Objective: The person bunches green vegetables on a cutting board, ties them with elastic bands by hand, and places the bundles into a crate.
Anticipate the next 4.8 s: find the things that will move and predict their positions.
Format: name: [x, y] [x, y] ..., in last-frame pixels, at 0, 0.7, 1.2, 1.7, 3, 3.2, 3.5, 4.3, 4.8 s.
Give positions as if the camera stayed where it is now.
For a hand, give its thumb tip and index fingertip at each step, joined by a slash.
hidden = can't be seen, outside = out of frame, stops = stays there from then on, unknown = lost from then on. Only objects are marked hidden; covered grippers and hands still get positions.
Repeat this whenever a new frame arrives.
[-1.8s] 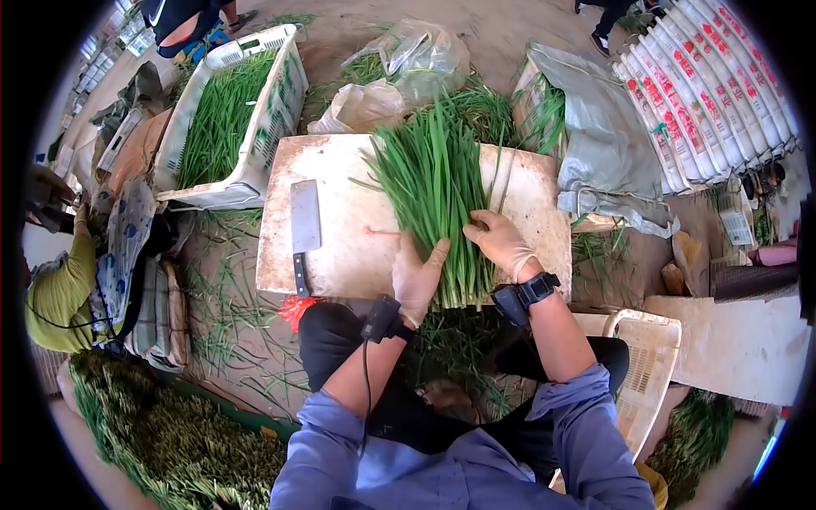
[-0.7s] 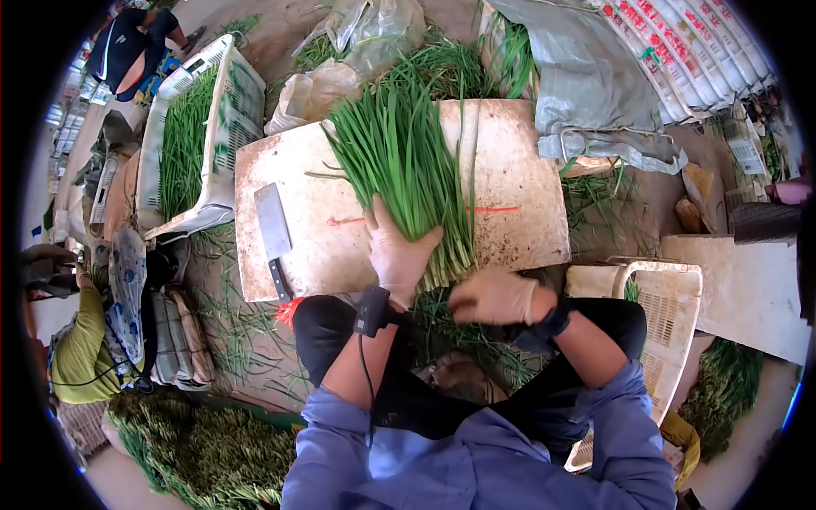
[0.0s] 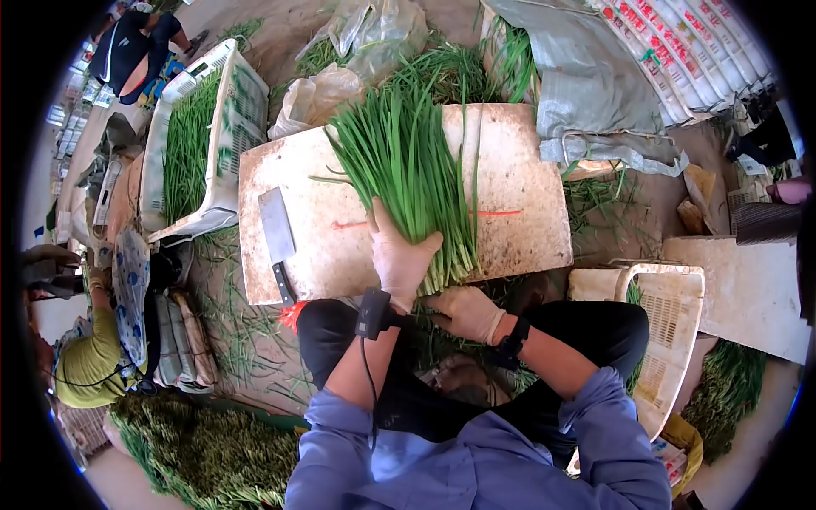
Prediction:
bunch of green chives: [409, 185] [409, 182] [400, 174] [408, 182] [390, 165] [397, 168] [416, 180] [407, 178] [393, 171]
left hand: [436, 236]/[372, 199] [434, 235]/[372, 200] [435, 236]/[369, 200] [431, 237]/[369, 200] [427, 241]/[366, 200] [423, 239]/[367, 198] [442, 243]/[379, 198] [435, 241]/[374, 198] [442, 252]/[376, 195]
right hand: [437, 321]/[423, 305] [473, 219]/[474, 203] [444, 223]/[435, 211] [465, 237]/[467, 223] [451, 234]/[446, 223] [460, 244]/[454, 221] [467, 246]/[466, 233] [457, 245]/[457, 236] [443, 247]/[433, 226]

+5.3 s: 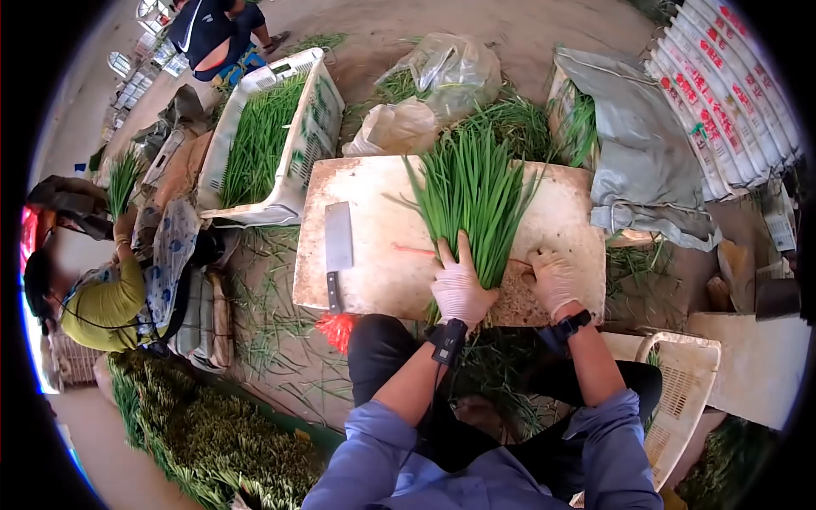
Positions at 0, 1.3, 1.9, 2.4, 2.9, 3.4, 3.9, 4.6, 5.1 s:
bunch of green chives: [473, 217] [466, 243] [466, 243] [466, 243] [473, 242] [475, 244] [475, 244] [474, 243] [480, 247]
red tie band: [413, 250] [485, 288] [484, 291] [483, 284] [479, 269] [474, 279] [476, 277] [473, 280] [478, 273]
left hand: [493, 291]/[459, 232] [391, 267]/[383, 255] [403, 261]/[401, 262] [422, 279]/[419, 280] [461, 281]/[456, 276] [478, 284]/[472, 276] [469, 279]/[467, 270] [472, 281]/[467, 279] [457, 265]/[457, 265]
right hand: [534, 272]/[538, 258] [489, 279]/[483, 283] [491, 285]/[485, 285] [490, 283]/[485, 275] [491, 277]/[489, 274] [483, 280]/[487, 278] [487, 283]/[493, 283] [479, 286]/[482, 273] [497, 279]/[500, 274]

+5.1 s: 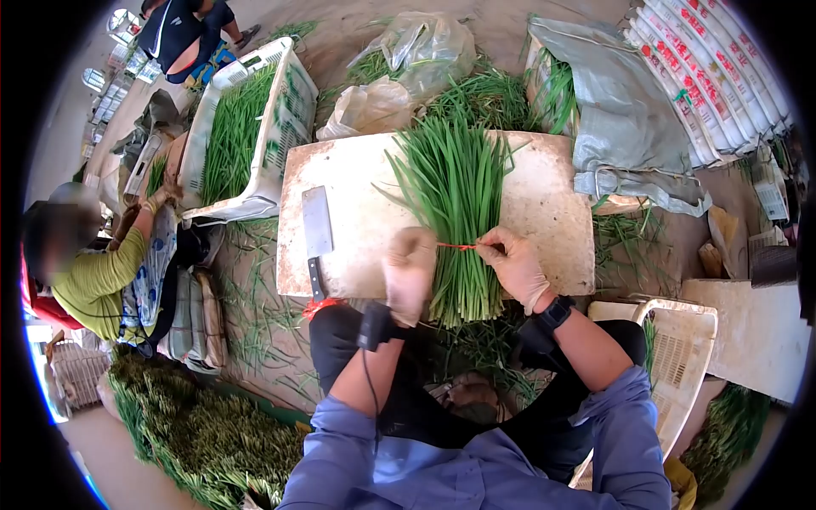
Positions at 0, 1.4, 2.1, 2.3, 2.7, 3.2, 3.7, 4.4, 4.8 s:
bunch of green chives: [459, 219] [483, 213] [478, 215] [476, 217] [474, 216] [472, 215] [464, 207] [466, 210] [469, 218]
red tie band: [459, 246] [498, 240] [491, 240] [490, 243] [486, 246] [489, 248] [502, 244] [507, 242] [493, 247]
left hand: [435, 239]/[435, 239] [504, 264]/[482, 253] [468, 253]/[464, 254] [464, 252]/[461, 258] [496, 267]/[462, 233] [476, 264]/[441, 239] [490, 275]/[504, 231] [487, 252]/[487, 248] [465, 248]/[460, 232]
right hand: [478, 251]/[481, 245] [524, 239]/[526, 244] [518, 237]/[521, 242] [513, 240]/[516, 243] [511, 242]/[515, 244] [513, 241]/[512, 246] [491, 255]/[492, 250] [499, 248]/[498, 254] [519, 238]/[515, 241]

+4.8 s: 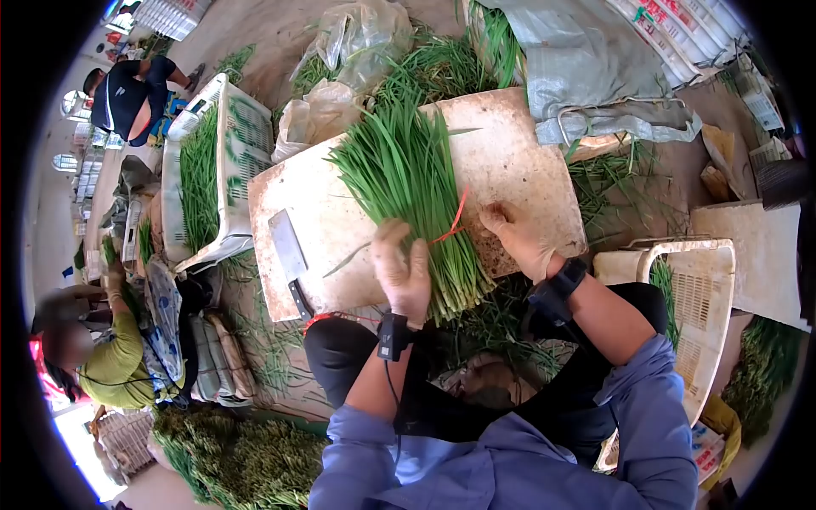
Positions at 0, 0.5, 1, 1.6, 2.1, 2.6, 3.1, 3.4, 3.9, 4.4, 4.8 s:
bunch of green chives: [420, 207] [401, 214] [386, 235] [385, 239] [386, 240] [330, 268] [366, 272] [353, 285] [330, 245] [316, 269] [338, 269]
red tie band: [447, 233] [420, 246] [404, 265] [413, 274] [409, 276] [436, 327] [441, 326] [439, 319] [436, 309] hidden hidden
left hand: [418, 241]/[406, 227] [387, 243]/[404, 238] [375, 257]/[398, 249] [388, 260]/[397, 252] [386, 261]/[392, 245] [421, 296]/[398, 257] [413, 295]/[400, 263] [412, 291]/[403, 264] [420, 279]/[418, 260] [428, 275]/[425, 252] [432, 274]/[429, 249]
right hand: [481, 213]/[481, 216] [432, 251]/[441, 239] [427, 243]/[444, 240] [428, 317]/[423, 248] [406, 308]/[405, 252] [415, 299]/[404, 206] [424, 282]/[415, 218] [414, 274]/[400, 230] [420, 279]/[417, 207] [421, 296]/[409, 236] [418, 286]/[407, 237]

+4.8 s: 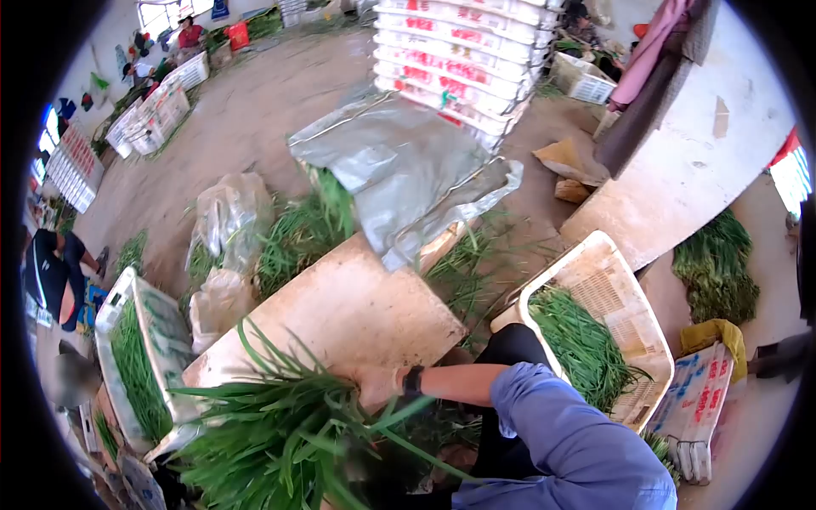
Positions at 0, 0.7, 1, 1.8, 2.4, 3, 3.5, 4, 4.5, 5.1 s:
bunch of green chives: [281, 427] [305, 369] [306, 375] [308, 373] [306, 376] [296, 371] [272, 383] [293, 399] [300, 403] [310, 405]
red tie band: hidden [337, 384] [333, 387] [339, 381] [337, 385] [332, 382] [316, 373] [326, 390] [335, 405] [334, 376]
left hand: [351, 406]/[341, 390] [337, 408]/[346, 402] [335, 409]/[339, 421] [352, 404]/[355, 410] [322, 407]/[325, 413] [358, 408]/[357, 411] [321, 412]/[294, 393] [344, 400]/[325, 362] [344, 393]/[322, 367] [352, 407]/[334, 373]
right hand: [342, 419]/[319, 387] [352, 397]/[356, 374] [343, 384]/[339, 373] [375, 407]/[385, 396] [382, 351]/[393, 338] [326, 374]/[331, 377] [332, 396]/[332, 392] [354, 421]/[356, 418] [345, 422]/[348, 420] [362, 345]/[370, 325]

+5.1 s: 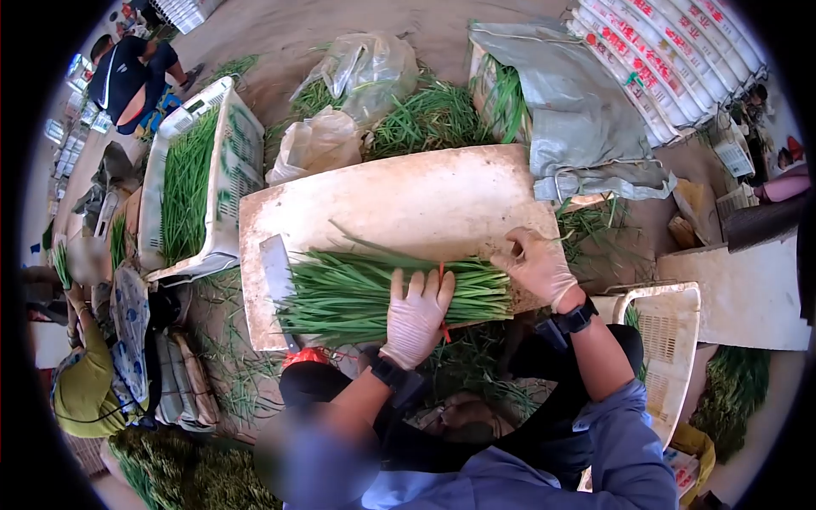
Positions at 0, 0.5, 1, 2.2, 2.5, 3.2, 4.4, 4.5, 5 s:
bunch of green chives: [395, 293] [410, 295] [409, 292] [396, 306] [395, 307] [398, 299] [387, 298] [384, 299] [374, 303]
red tie band: [442, 274] [447, 271] hidden hidden hidden [453, 319] [442, 305] [442, 306] [433, 288]
left hand: [439, 316]/[448, 271] [452, 322]/[458, 275] [453, 328]/[456, 280] [452, 330]/[462, 281] [451, 330]/[460, 278] [454, 325]/[462, 277] [445, 324]/[436, 262] [444, 323]/[434, 262] [437, 328]/[433, 289]
right hand: [495, 257]/[508, 241] [534, 265]/[539, 267] [552, 250]/[552, 235] [572, 287]/[574, 264] [468, 272]/[468, 257] [539, 267]/[525, 253] [470, 322]/[460, 261] [467, 328]/[453, 267] [442, 338]/[440, 329]

